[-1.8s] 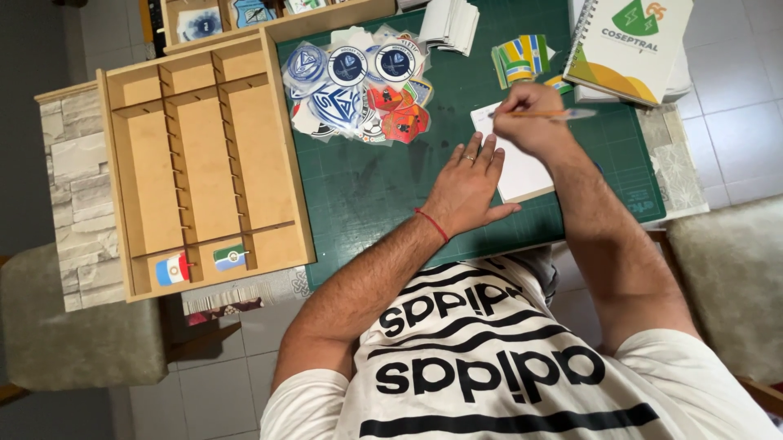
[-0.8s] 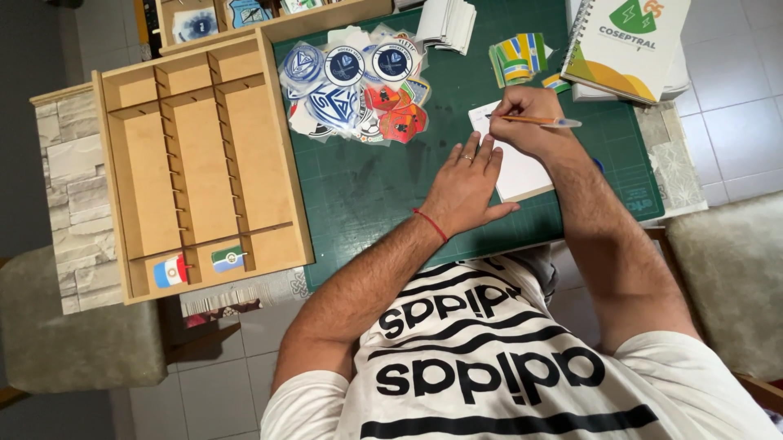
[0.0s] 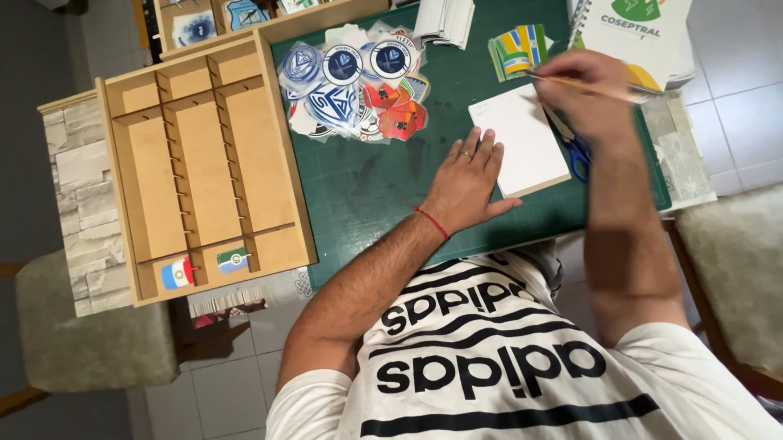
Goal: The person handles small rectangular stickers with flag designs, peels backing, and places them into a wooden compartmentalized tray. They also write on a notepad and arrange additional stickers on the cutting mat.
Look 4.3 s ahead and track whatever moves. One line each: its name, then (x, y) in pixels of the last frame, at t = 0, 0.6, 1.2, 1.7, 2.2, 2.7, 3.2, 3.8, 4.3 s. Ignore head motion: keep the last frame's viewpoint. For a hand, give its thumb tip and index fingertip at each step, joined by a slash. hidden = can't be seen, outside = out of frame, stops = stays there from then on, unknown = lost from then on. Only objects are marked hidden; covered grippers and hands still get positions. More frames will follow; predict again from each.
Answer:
orange pen: (585, 86) (586, 110) (590, 125) stops
white notepad: (519, 141) (519, 141) (521, 145) (530, 144) stops
blue-handled scissors: (570, 143) (570, 143) (575, 142) (595, 141) stops
small striped flag sticker: hidden hidden hidden hidden hidden hidden hidden (441, 166) (419, 179)
small striped flag sticker: (557, 76) (557, 76) (557, 76) (557, 76) (557, 76) (557, 76) (559, 79) (492, 139) (450, 184)
left hand: (520, 202)/(499, 144) (513, 205)/(500, 151) (514, 209)/(502, 155) (524, 212)/(511, 154) (531, 164)/(517, 128) (519, 77)/(524, 49) (519, 78)/(531, 46) (438, 180)/(437, 145) (419, 193)/(415, 160)
right hand: (537, 84)/(538, 72) (618, 125)/(618, 125) (576, 164)/(590, 145) (599, 163)/(614, 148) (561, 155)/(568, 147) (571, 121)/(575, 103) (567, 93)/(558, 64) (492, 154)/(486, 126) (449, 199)/(443, 177)

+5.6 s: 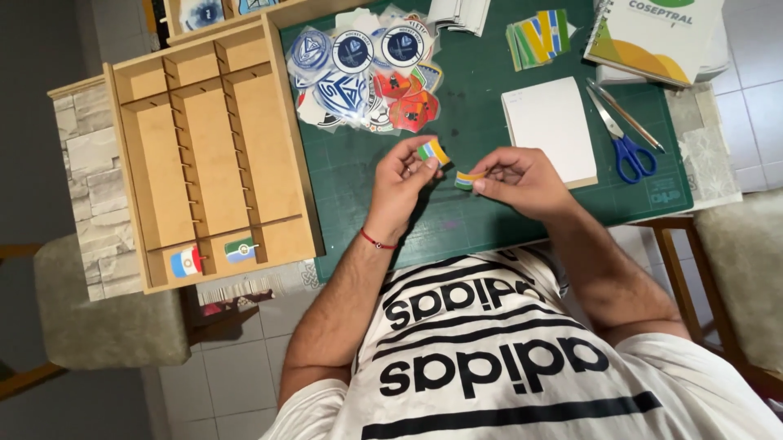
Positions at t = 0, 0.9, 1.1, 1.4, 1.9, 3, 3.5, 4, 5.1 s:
small striped flag sticker: (433, 153) (445, 169) (450, 172) (453, 175) (410, 165) (381, 162) hidden hidden hidden
small striped flag sticker: (469, 181) (469, 183) (461, 181) (456, 179) (411, 167) (381, 162) hidden hidden (377, 164)
left hand: (435, 160)/(432, 138) (436, 176)/(439, 158) (439, 182)/(445, 162) (453, 186)/(454, 166) (402, 167)/(398, 150) (371, 170)/(373, 166) (391, 166)/(388, 161) (396, 168)/(393, 159) (417, 172)/(412, 162)
right hand: (474, 187)/(473, 173) (481, 188)/(478, 165) (473, 185)/(473, 163) (462, 188)/(466, 157) (427, 166)/(424, 152) (409, 143)/(404, 132) (495, 53)/(550, 46) (525, 52)/(541, 8) (542, 61)/(554, 20)

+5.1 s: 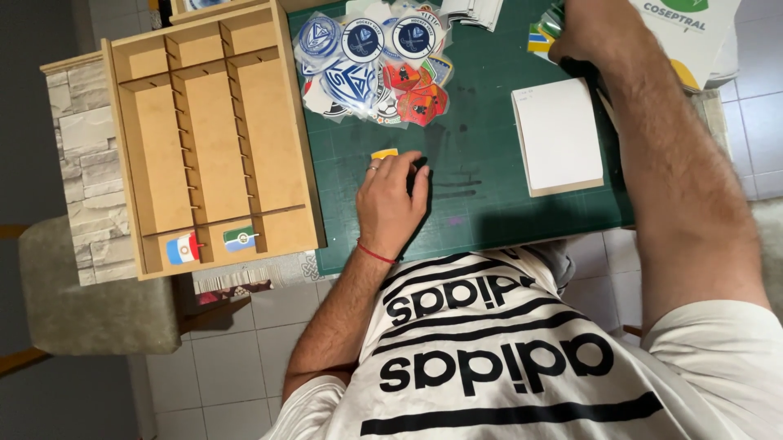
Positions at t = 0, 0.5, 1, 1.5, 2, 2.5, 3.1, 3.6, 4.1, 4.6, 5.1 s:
stack of large flag stickers: (546, 33) (550, 35) (540, 45) (535, 42) (549, 25) (491, 146) (456, 211) (454, 223) stops
left hand: (422, 169)/(418, 158) (422, 171)/(419, 160) (427, 173)/(423, 161) (432, 176)/(429, 167) (436, 176)/(434, 169) (452, 177)/(439, 157) (449, 216)/(446, 190) (440, 222)/(437, 206) (447, 211)/(435, 191) (456, 215)/(447, 196) (460, 217)/(451, 198)
right hand: (552, 62)/(566, 21) (549, 49)/(574, 33) (538, 75)/(553, 33) (535, 75)/(547, 33) (538, 58)/(552, 6) (488, 177)/(469, 123) (468, 217)/(455, 188) (458, 223)/(454, 206) (524, 85)/(544, 42) (533, 81)/(546, 34) (535, 77)/(549, 24)

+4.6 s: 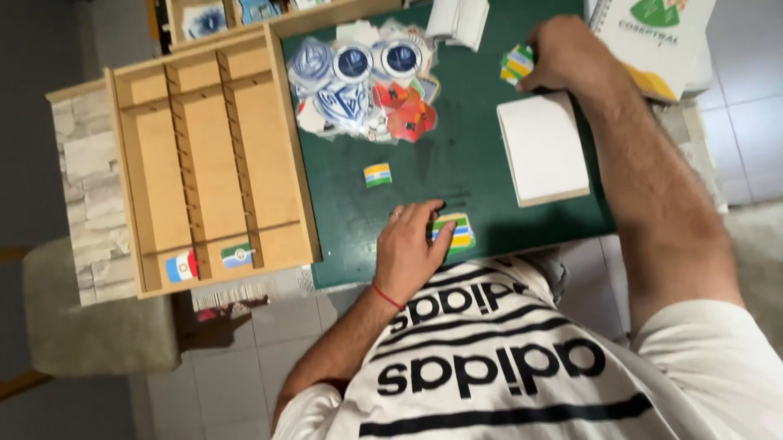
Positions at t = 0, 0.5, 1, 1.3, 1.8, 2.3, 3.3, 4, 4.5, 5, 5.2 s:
bunch of medium flag stickers: (517, 65) (521, 61) (522, 58) (519, 59) (581, 5) (454, 189) (417, 204) (427, 215) (433, 222) (425, 209) (420, 205)
medium striped flag sticker: hidden hidden hidden hidden hidden hidden (449, 172) (456, 168) (429, 165) (427, 165) (422, 164)
left hand: (450, 224)/(441, 206) (454, 227)/(445, 208) (454, 228)/(447, 210) (455, 229)/(448, 210) (450, 227)/(444, 208) (448, 199)/(429, 167) (413, 201)/(405, 188) (424, 214)/(416, 203) (432, 220)/(428, 215) (415, 209)/(410, 199) (408, 203)/(403, 193)
right hand: (522, 93)/(533, 48) (523, 89)/(536, 38) (531, 84)/(528, 49) (523, 83)/(523, 53) (560, 26)/outside (451, 214)/(442, 168) (461, 191)/(447, 150) (459, 164)/(465, 151) (429, 159)/(420, 150) (428, 160)/(429, 148) (424, 164)/(424, 156)

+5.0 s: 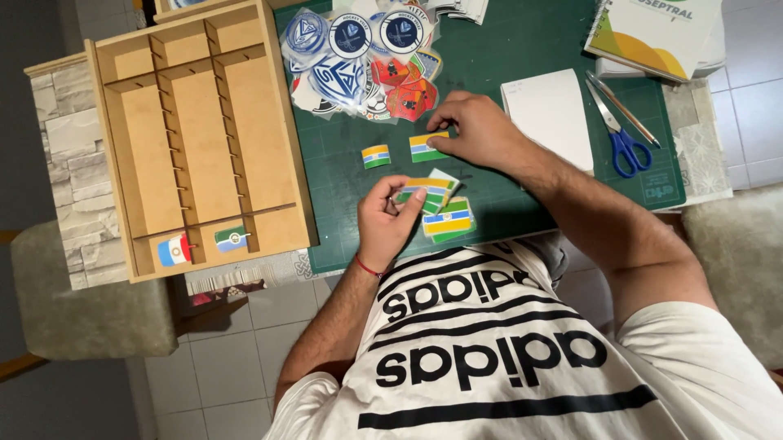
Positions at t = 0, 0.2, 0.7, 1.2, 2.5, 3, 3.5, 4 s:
bunch of medium flag stickers: (428, 192) (424, 188) (417, 190) (372, 173) (403, 178) (408, 185) (383, 174) (383, 174)
medium striped flag sticker: hidden hidden (424, 168) (431, 146) stops
medium striped flag sticker: hidden hidden hidden hidden hidden (408, 176) (432, 131) (430, 144)
left hand: (418, 192)/(412, 182) (410, 187)/(405, 176) (413, 182)/(401, 170) (359, 175)/(348, 173) (391, 175)/(385, 165) (404, 180)/(390, 181) (374, 175)/(362, 182) (374, 171)/(358, 180)
right hand: (431, 142)/(432, 129) (427, 146)/(427, 137) (430, 163)/(428, 150) (438, 139)/(438, 127) (420, 172)/(422, 145) (424, 175)/(425, 161) (445, 127)/(439, 118) (435, 136)/(433, 127)

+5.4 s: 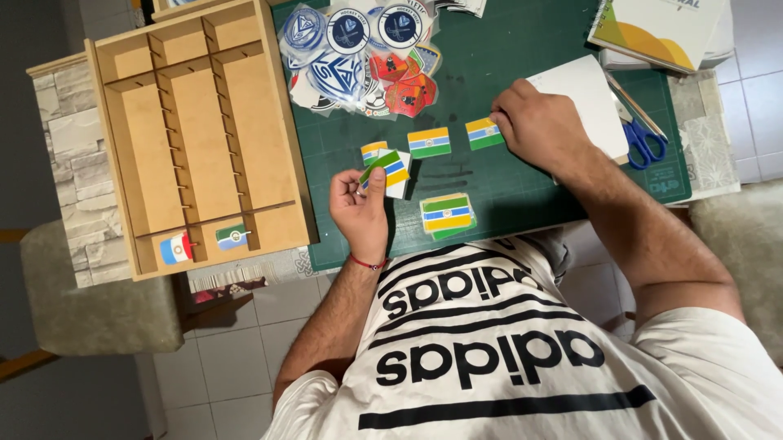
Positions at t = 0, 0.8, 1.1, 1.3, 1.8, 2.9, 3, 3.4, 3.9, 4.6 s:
bunch of medium flag stickers: (385, 172) (407, 175) (417, 182) (420, 186) (418, 193) (413, 176) stops
medium striped flag sticker: (383, 170) (402, 176) (411, 178) (418, 172) (436, 171) (496, 126) (493, 127) (486, 131) (482, 131) (470, 128)
left hand: (378, 173)/(365, 178) (398, 174)/(383, 175) (405, 181)/(393, 176) (419, 187)/(403, 169) (424, 185)/(413, 174) (405, 176)/(389, 158) stops
right hand: (493, 113)/(498, 108) (452, 153)/(450, 142) (428, 173)/(423, 152) (437, 159)/(430, 143) (422, 181)/(410, 158) (514, 119)/(506, 109) (510, 120)/(503, 109) (503, 125)/(499, 110) (497, 125)/(501, 115) (467, 158)/(458, 139)

